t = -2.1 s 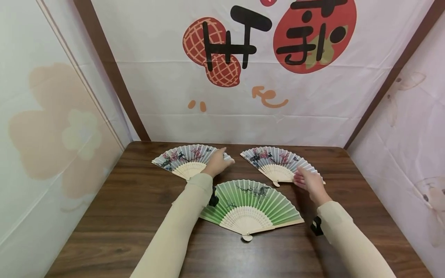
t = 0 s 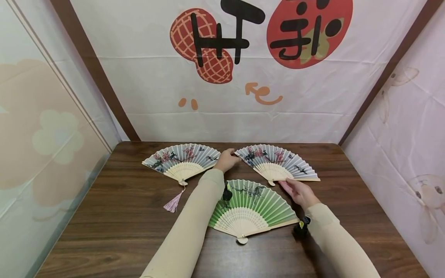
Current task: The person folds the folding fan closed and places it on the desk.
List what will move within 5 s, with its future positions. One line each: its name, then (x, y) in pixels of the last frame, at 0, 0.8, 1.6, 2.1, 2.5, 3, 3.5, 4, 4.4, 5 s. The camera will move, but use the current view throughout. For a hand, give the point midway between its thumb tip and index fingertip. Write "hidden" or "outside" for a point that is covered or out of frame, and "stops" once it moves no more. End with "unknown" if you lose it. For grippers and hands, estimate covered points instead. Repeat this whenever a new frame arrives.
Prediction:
white floral folding fan: (273, 163) (275, 162) (272, 156) (266, 151) (261, 150) (259, 149) (257, 151) (255, 152) stops
left hand: (228, 153) (227, 151) (220, 147) (212, 144) (206, 144) stops
right hand: (276, 178) (279, 178) (277, 175) (272, 173) (267, 171) (265, 170) (262, 171) (260, 172) stops

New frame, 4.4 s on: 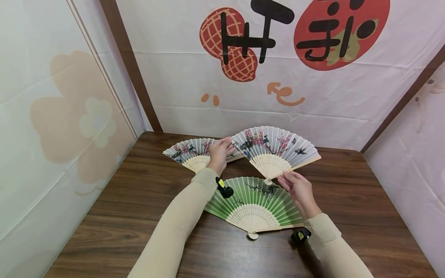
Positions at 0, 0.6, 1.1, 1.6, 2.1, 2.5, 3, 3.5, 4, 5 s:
white floral folding fan: (273, 153) (271, 154) (270, 156) (269, 156) (267, 157) (267, 158) (266, 159) (265, 160) stops
right hand: (276, 172) (273, 172) (271, 173) (270, 174) (269, 174) (268, 174) (267, 175) (265, 176) stops

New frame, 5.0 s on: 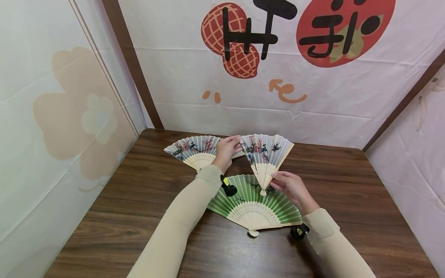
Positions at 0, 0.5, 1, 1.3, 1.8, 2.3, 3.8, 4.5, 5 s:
white floral folding fan: (265, 160) (265, 161) (264, 161) (264, 161) (263, 162) (262, 163) (261, 165) stops
left hand: (232, 136) (232, 137) (233, 137) (233, 138) (234, 139) (234, 140) (238, 140) stops
right hand: (264, 174) (264, 174) (263, 175) (262, 176) (261, 176) (259, 178) (257, 178) stops

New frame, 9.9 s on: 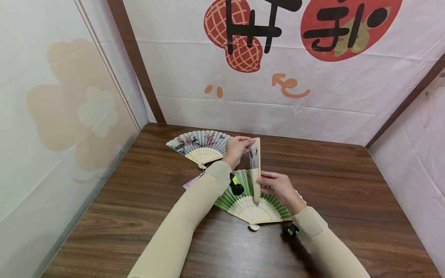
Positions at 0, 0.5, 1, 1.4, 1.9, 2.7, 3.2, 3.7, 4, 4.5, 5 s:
white floral folding fan: (256, 168) (260, 163) (266, 154) (269, 151) (275, 148) (281, 147) (290, 149) (289, 153) (288, 155) stops
left hand: (245, 139) (250, 141) (256, 149) (258, 153) (263, 157) (268, 155) (277, 159) (277, 163) (276, 165) stops
right hand: (249, 175) (253, 170) (259, 162) (262, 159) (268, 156) (272, 158) (282, 159) (283, 162) (282, 164) stops

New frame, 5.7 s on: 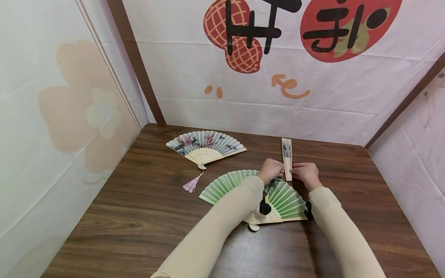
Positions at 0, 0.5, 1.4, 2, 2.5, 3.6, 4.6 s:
left hand: (274, 167) (255, 155) (220, 161) (200, 172) (195, 179) (195, 185) (192, 184)
right hand: (282, 168) (285, 169) (268, 193) (266, 211) (263, 221) (263, 220) (268, 217)

